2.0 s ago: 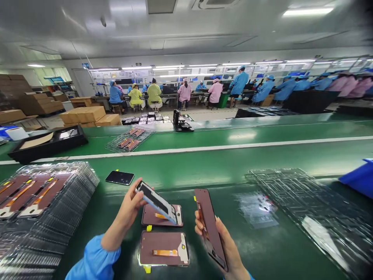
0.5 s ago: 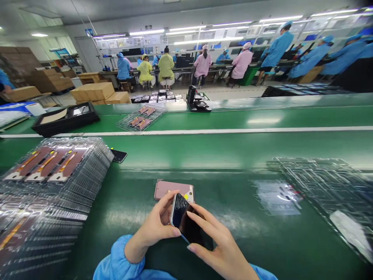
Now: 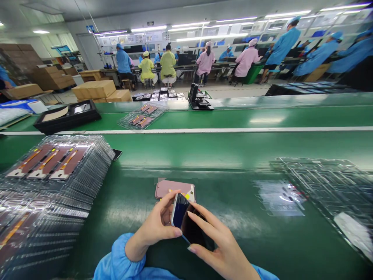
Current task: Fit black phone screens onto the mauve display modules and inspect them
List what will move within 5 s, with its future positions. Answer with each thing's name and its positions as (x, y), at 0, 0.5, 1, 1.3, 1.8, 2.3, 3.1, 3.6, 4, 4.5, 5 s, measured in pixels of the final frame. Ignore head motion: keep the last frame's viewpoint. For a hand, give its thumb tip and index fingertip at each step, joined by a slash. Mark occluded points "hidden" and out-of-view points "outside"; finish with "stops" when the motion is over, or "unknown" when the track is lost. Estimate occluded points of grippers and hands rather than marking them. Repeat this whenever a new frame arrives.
light blue phone frame: (184, 221) (184, 220) (184, 223) (185, 225) (189, 226) (189, 216) (199, 194) stops
black screen with mauve back: (196, 226) (195, 226) (194, 226) (194, 229) (194, 228) (189, 216) (199, 194) stops
left hand: (179, 237)/(179, 192) (181, 233)/(179, 192) (181, 239)/(180, 194) (181, 245)/(181, 196) (179, 249)/(180, 196) (168, 190)/(177, 186) (191, 220)/(181, 228) (190, 219)/(180, 228) (186, 217)/(178, 227) (184, 216)/(178, 229) (184, 218)/(180, 226)
right hand: (192, 245)/(189, 213) (191, 247)/(189, 214) (192, 246)/(188, 216) (193, 248)/(189, 218) (192, 250)/(189, 219) (210, 219)/(197, 201) (211, 210)/(198, 203) (211, 211)/(197, 207) (213, 215)/(196, 208) (209, 224)/(197, 204) (208, 223)/(199, 214)

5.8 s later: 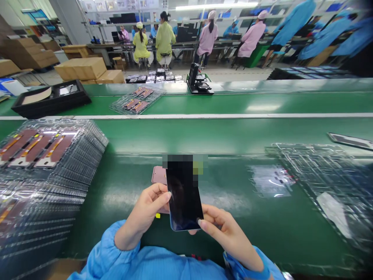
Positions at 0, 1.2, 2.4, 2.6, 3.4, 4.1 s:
light blue phone frame: (184, 195) (183, 220) (174, 191) (139, 146) (103, 144) (103, 144)
black screen with mauve back: (184, 195) (183, 220) (174, 191) (139, 146) (103, 144) (103, 144)
black screen with mauve back: (55, 151) (55, 151) (55, 151) (55, 151) (54, 147) (188, 205)
left hand: (171, 193)/(170, 196) (178, 193)/(185, 191) (167, 168)/(169, 169) (142, 133)/(140, 132) (54, 142)/(44, 147) (187, 205)/(191, 199)
right hand: (198, 219)/(187, 212) (204, 185)/(193, 193) (204, 179)/(197, 179) (206, 180)/(203, 179) (199, 187)/(197, 185) (202, 191)/(198, 186)

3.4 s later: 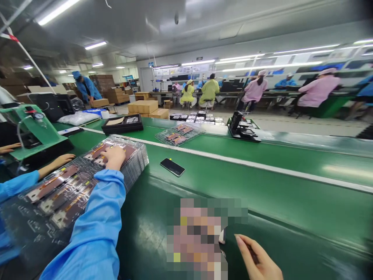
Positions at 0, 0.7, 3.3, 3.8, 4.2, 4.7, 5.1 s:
black screen with mauve back: (124, 154) (221, 256) (222, 224) (296, 246) (304, 245) (301, 247) (301, 257)
light blue phone frame: outside outside outside outside (314, 195) (265, 171) (268, 219)
clear protective film: hidden hidden (343, 256) outside outside outside hidden
left hand: (125, 151)/(119, 152) (221, 251)/(226, 250) (224, 205)/(215, 202) (286, 197)/(280, 209) (277, 195)/(274, 173) (244, 163)/(233, 152) (206, 199)/(204, 182)
right hand: (237, 242)/(235, 240) (242, 246)/(237, 239) (353, 231)/(347, 232) (333, 241)/(269, 216) (338, 241)/(275, 216) (334, 240)/(276, 214) (322, 262)/(294, 226)

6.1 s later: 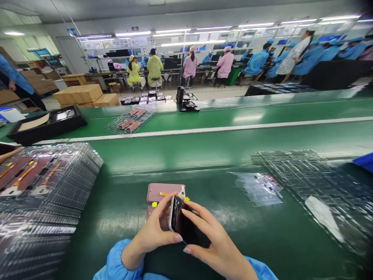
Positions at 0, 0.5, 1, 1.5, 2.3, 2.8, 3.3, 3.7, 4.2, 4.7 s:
black screen with mauve back: (189, 226) (190, 227) (190, 229) (193, 229) (189, 216) (175, 209) (185, 191) (184, 193) (183, 193) (185, 188)
light blue phone frame: (181, 222) (180, 223) (181, 225) (186, 227) (189, 216) (176, 209) (185, 191) (184, 193) (183, 193) (185, 188)
left hand: (180, 241)/(177, 195) (181, 243)/(178, 195) (183, 243)/(177, 196) (184, 255)/(180, 199) (173, 214)/(177, 192) (157, 183)/(167, 182) (179, 214)/(173, 220) (178, 212)/(169, 220) (176, 209)/(170, 217) (181, 217)/(172, 232)
right hand: (186, 250)/(183, 211) (185, 250)/(183, 212) (186, 251)/(183, 213) (187, 252)/(184, 218) (186, 246)/(187, 206) (196, 222)/(184, 227) (202, 214)/(190, 206) (202, 215)/(189, 209) (201, 217)/(188, 208) (203, 212)/(190, 206)

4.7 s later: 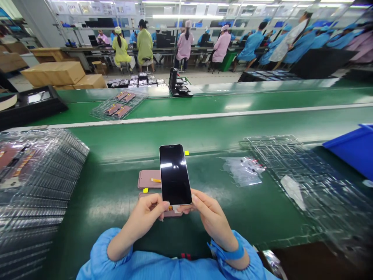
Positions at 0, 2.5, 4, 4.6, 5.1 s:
black screen with mauve back: (175, 174) (96, 141) stops
light blue phone frame: (175, 174) (96, 141) stops
black screen with mauve back: hidden (177, 208) (177, 214) (167, 191) (159, 189)
clear protective film: hidden hidden (178, 211) (168, 204) (252, 170)
left hand: (170, 202)/(161, 217) (175, 201)/(180, 199) (182, 202)/(177, 204) (170, 185)/(168, 184) (155, 178)/(156, 175)

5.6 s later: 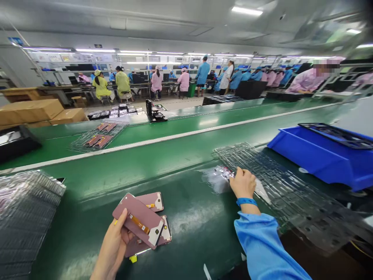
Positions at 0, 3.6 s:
left hand: (131, 211)/(134, 207) (139, 233)/(146, 223)
right hand: (229, 175)/(232, 169) (154, 238)/(146, 242)

